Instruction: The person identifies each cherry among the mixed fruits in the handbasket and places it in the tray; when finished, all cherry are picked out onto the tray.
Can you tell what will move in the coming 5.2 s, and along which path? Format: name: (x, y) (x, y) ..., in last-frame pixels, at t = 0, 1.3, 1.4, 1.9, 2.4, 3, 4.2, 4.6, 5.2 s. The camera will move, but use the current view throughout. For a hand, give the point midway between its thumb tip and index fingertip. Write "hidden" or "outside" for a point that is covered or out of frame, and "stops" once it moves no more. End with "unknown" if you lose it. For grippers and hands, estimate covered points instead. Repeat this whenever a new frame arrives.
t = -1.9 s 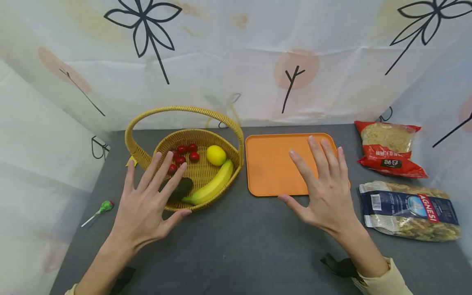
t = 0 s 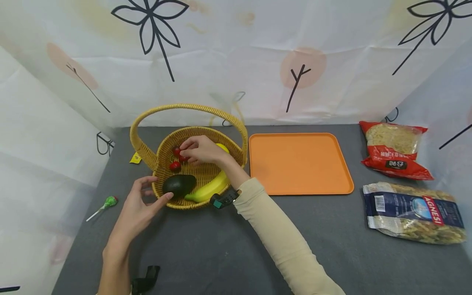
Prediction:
red cherry: (183, 158) (184, 156) (185, 156) (200, 171) (261, 152) (274, 140) (259, 143) stops
right hand: (178, 152) (178, 158) (178, 159) (196, 173) (259, 157) (270, 139) (257, 145) stops

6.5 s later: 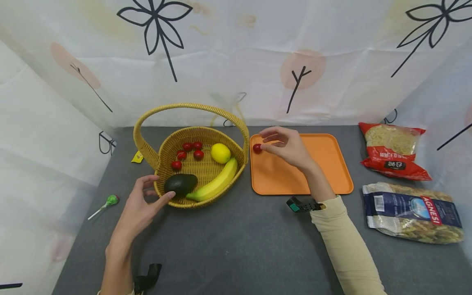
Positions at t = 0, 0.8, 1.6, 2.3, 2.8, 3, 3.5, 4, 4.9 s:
red cherry: (176, 166) (176, 166) (176, 166) (177, 165) (178, 163) (178, 159) (188, 162) (233, 168) (277, 145)
right hand: (260, 141) (226, 167) (176, 159) (169, 163) (171, 166) (172, 163) (183, 166) (231, 172) (274, 146)

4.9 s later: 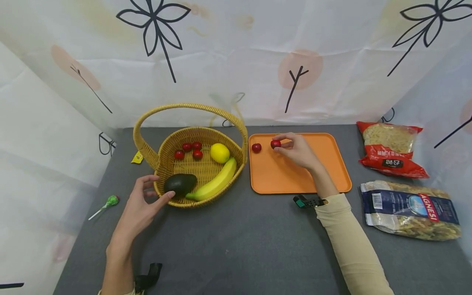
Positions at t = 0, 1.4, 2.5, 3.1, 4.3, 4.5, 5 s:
red cherry: (198, 154) (198, 154) (198, 154) hidden (186, 158) (184, 164) (185, 167)
right hand: (273, 145) (271, 139) (208, 160) (182, 151) (181, 160) (181, 162) (181, 168)

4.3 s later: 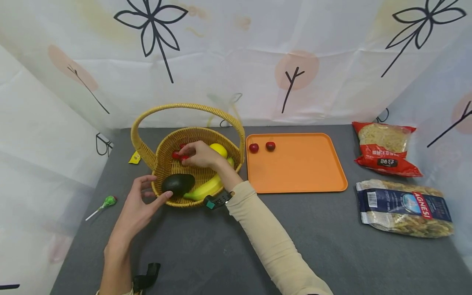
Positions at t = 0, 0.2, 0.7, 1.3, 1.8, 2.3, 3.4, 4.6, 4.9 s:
red cherry: (184, 158) (182, 164) (183, 167) (186, 154) (207, 167) (270, 150) (293, 143) (290, 145) (289, 145)
right hand: (178, 160) (178, 162) (178, 168) (181, 158) (203, 171) (266, 150) (290, 141) stops

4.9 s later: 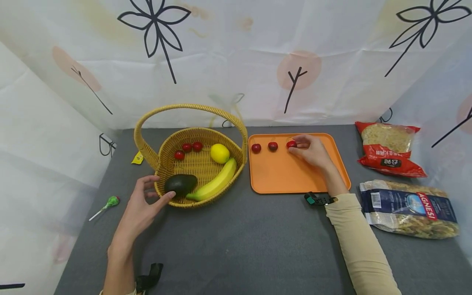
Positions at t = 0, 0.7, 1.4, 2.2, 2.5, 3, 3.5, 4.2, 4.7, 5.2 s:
red cherry: (180, 155) (180, 155) (180, 155) (180, 155) (180, 155) (178, 159) (176, 162) (182, 159) (222, 170) (263, 167)
right hand: (291, 144) (292, 136) (266, 149) (189, 152) (177, 150) (170, 155) (170, 163) (177, 162) (218, 172) (259, 171)

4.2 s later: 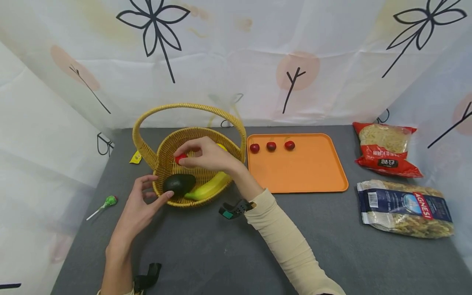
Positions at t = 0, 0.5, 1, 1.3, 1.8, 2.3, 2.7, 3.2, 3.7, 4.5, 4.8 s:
red cherry: (181, 159) (221, 170) (262, 167) (268, 164) (267, 167) (259, 170) stops
right hand: (176, 161) (217, 172) (258, 171) (266, 165) (263, 170) (255, 171) (255, 170) (261, 162) (241, 168) (176, 147) (172, 145)

